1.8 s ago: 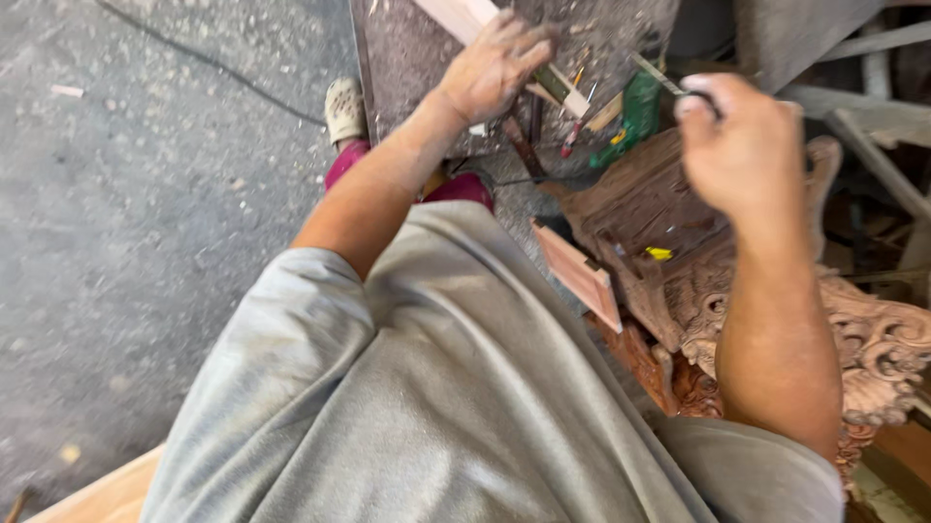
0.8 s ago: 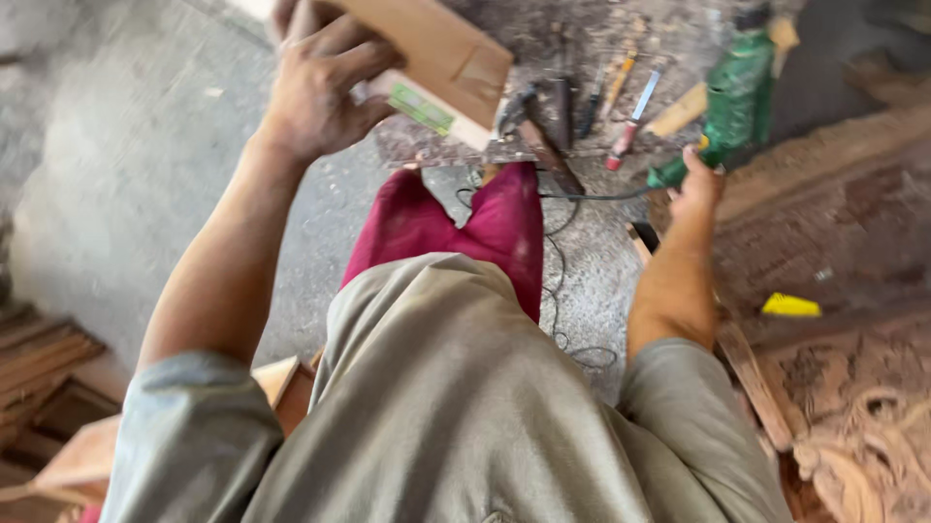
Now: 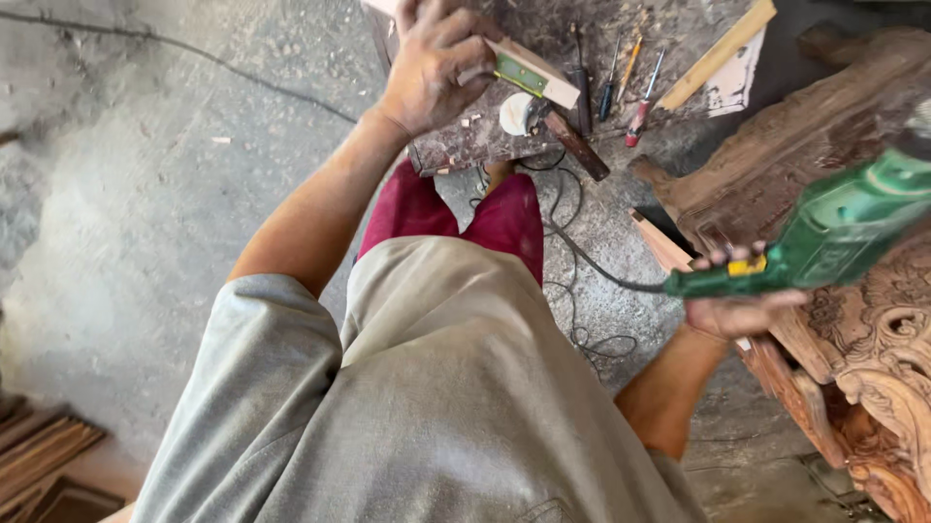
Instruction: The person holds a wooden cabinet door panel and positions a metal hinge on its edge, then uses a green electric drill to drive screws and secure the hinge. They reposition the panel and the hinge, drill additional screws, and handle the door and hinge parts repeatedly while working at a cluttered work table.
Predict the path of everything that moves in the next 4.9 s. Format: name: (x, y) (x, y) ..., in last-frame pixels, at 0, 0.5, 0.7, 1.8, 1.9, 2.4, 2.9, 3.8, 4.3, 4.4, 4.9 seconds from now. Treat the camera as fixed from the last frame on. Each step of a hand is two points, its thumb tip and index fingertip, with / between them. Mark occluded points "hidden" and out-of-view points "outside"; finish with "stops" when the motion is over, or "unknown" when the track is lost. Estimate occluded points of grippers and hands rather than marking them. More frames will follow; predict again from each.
light wooden cabinet door panel: (487, 41) (424, 42) (435, 45) (425, 52) (424, 54) (436, 53) (442, 59) (440, 52) (440, 55) (441, 55) (436, 39)
green electric drill: (836, 230) (686, 241) (667, 240) (606, 276) (602, 273) (586, 266) (589, 258) (580, 204) (552, 209) (549, 210) (574, 271)
brass hinge: (519, 76) (515, 100) (521, 99) (512, 111) (511, 113) (514, 112) (515, 114) (519, 108) (523, 104) (524, 104) (534, 98)
left hand: (486, 78)/(481, 69) (490, 105)/(490, 98) (495, 94)/(494, 90) (487, 100)/(486, 82) (488, 107)/(487, 86) (489, 99)/(492, 85) (492, 99)/(497, 87) (504, 88)/(501, 81) (506, 88)/(509, 76) (506, 86)/(509, 73) (512, 72)/(515, 57)
right hand: (786, 294)/(768, 247) (677, 312)/(685, 266) (661, 315)/(670, 269) (615, 358)/(635, 316) (609, 356)/(627, 317) (594, 347)/(621, 308) (589, 341)/(639, 300) (608, 303)/(646, 213) (580, 303)/(612, 193) (577, 305)/(611, 193) (580, 371)/(623, 289)

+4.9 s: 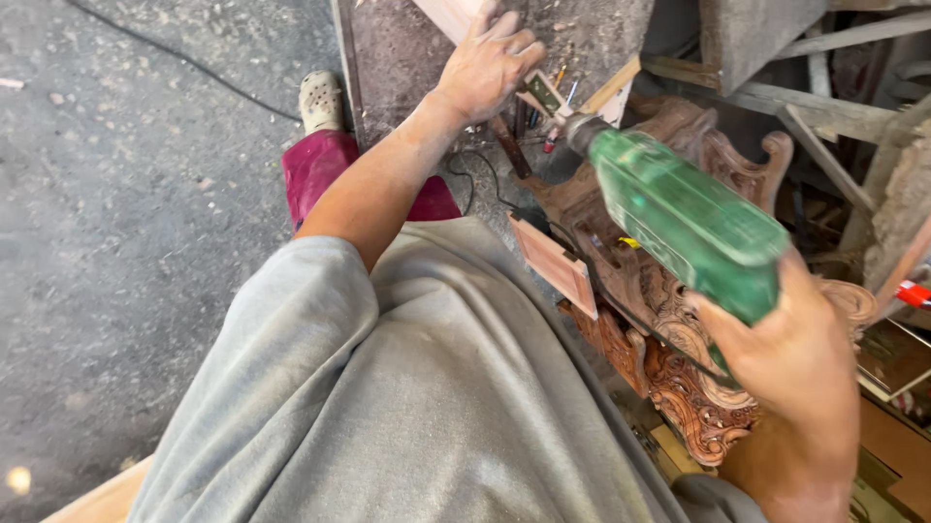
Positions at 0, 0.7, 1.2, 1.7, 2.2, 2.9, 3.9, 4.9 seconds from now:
light wooden cabinet door panel: (458, 20) (521, 76) (521, 80) (525, 79) (528, 81) (524, 79) (511, 12) (521, 21)
green electric drill: (681, 218) (656, 218) (658, 217) (672, 196) (685, 174) (776, 230) (623, 98) (621, 90)
brass hinge: (543, 94) (537, 94) (537, 96) (541, 98) (543, 97) (535, 91) (512, 98) (531, 101)
left hand: (525, 67)/(533, 56) (522, 76)/(533, 50) (524, 78)/(530, 59) (523, 77)/(534, 60) (530, 77)/(535, 60) (523, 85)/(524, 60) (522, 97)/(499, 75) (537, 85)/(521, 75)
right hand: (689, 291)/(728, 227) (643, 281)/(677, 248) (642, 282)/(681, 246) (671, 262)/(708, 211) (702, 246)/(736, 178) (769, 303)/(786, 278) (614, 123)/(596, 118) (570, 57)/(577, 48)

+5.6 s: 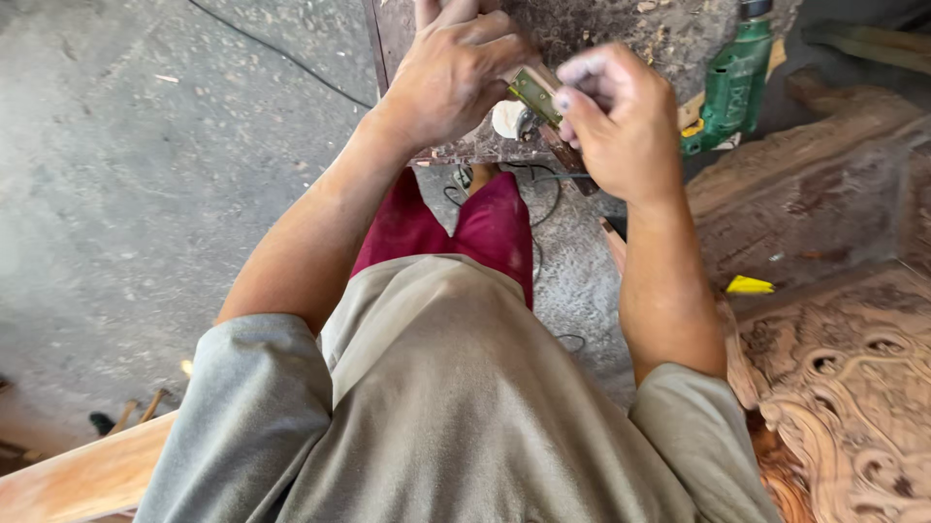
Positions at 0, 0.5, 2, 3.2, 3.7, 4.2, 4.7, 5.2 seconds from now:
light wooden cabinet door panel: (516, 61) (539, 103) (527, 89) (516, 89) (513, 88) (430, 31) (428, 18) (433, 17)
black-handled screwdriver: hidden hidden (652, 122) (573, 188) (514, 152) (495, 161) (506, 169) (528, 166)
brass hinge: (535, 97) (540, 96) (524, 119) (540, 112) (547, 108) (543, 111) stops
left hand: (505, 90)/(529, 62) (524, 94)/(535, 65) (494, 104)/(506, 98) (523, 87)/(529, 84) (527, 84)/(536, 80) (524, 85)/(531, 85) (522, 98)/(535, 89) (519, 106)/(532, 95)
right hand: (560, 90)/(567, 78) (550, 84)/(568, 59) (655, 117)/(657, 105) (587, 173)/(592, 168) (538, 164)/(527, 125) (524, 141)/(505, 72) (530, 146)/(522, 74) (544, 145)/(563, 75)

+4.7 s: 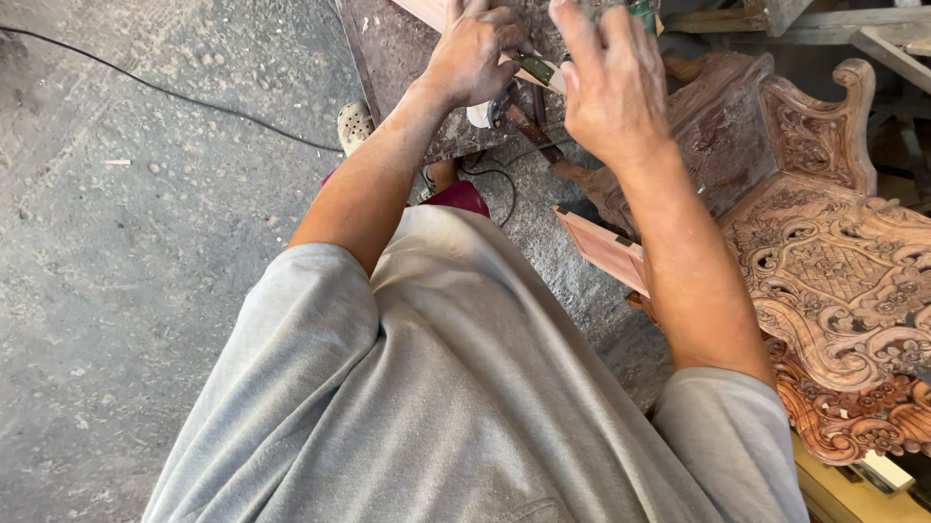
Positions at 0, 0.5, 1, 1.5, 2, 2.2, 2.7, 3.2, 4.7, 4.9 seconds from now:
light wooden cabinet door panel: (433, 15) (436, 14) (440, 23) (439, 9) (439, 15) (438, 4) (444, 11) (456, 15) (440, 13) (441, 11)
black-handled screwdriver: (564, 61) (573, 64) (563, 56) (575, 61) (556, 52) (553, 47) (564, 36) (567, 43) (576, 36) (569, 39)
brass hinge: (535, 68) (536, 73) (537, 74) (542, 74) (547, 68) (551, 62) (557, 61) (564, 59) (550, 61) (552, 59)
left hand: (516, 61)/(524, 53) (514, 69)/(523, 58) (515, 66)/(528, 50) (516, 69)/(528, 56) (522, 57)/(532, 46) (525, 56)/(539, 45) (529, 53)/(548, 42) (532, 48)/(558, 37) (530, 59)/(544, 44) (532, 53)/(544, 39)
right hand: (558, 64)/outside (565, 65)/outside (559, 58)/outside (566, 67)/outside (556, 49)/outside (574, 55)/(557, 39) (583, 70)/(575, 28) (604, 52)/(573, 19) (585, 43)/outside (579, 43)/outside

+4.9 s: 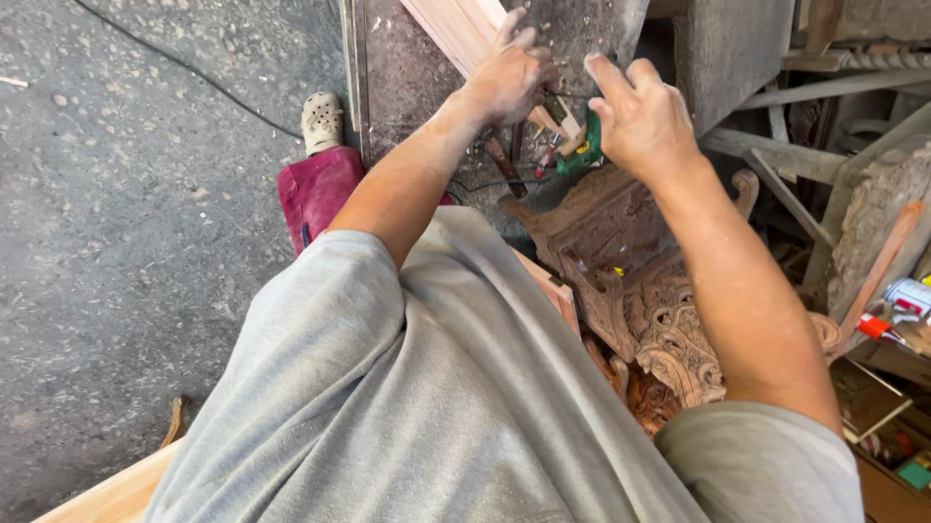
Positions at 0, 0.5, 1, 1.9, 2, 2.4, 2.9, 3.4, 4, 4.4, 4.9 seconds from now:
light wooden cabinet door panel: (465, 36) (469, 35) (486, 40) (502, 49) (506, 50) (498, 39) (501, 47) (505, 54) (494, 38) (494, 42) (482, 24)
black-handled screwdriver: (594, 97) (600, 93) (587, 101) (607, 107) (628, 107) (608, 108) (627, 112) (638, 113) (628, 122) stops
brass hinge: (554, 108) (552, 106) (566, 107) (582, 113) stops
left hand: (539, 98)/(551, 89) (535, 84)/(550, 75) (548, 85)/(559, 87) (574, 86)/(571, 90) (578, 87)/(575, 92) (577, 93)/(571, 98) (570, 100)/(572, 105) stops
right hand: (599, 103)/(600, 47) (608, 99)/(621, 53) (612, 121)/(599, 92) (637, 125)/(618, 92) (640, 110)/(642, 105) (639, 122)/(624, 78) (625, 120)/(625, 94) (631, 115)/(636, 94) (631, 121)/(638, 83) (624, 125)/(633, 105) (629, 121)/(634, 73)

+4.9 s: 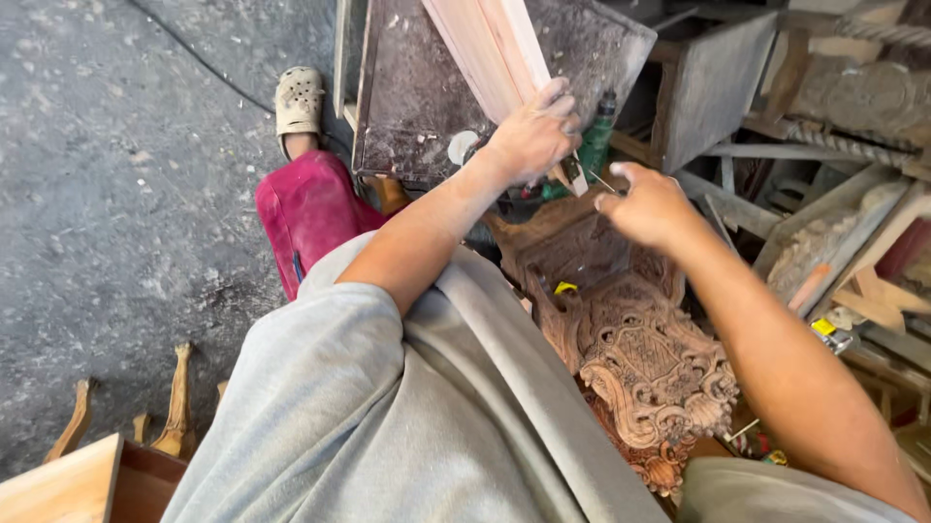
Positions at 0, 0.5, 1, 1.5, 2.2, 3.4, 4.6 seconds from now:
light wooden cabinet door panel: (495, 61) (497, 63) (496, 69) (494, 70) (499, 80) (495, 70) (498, 69)

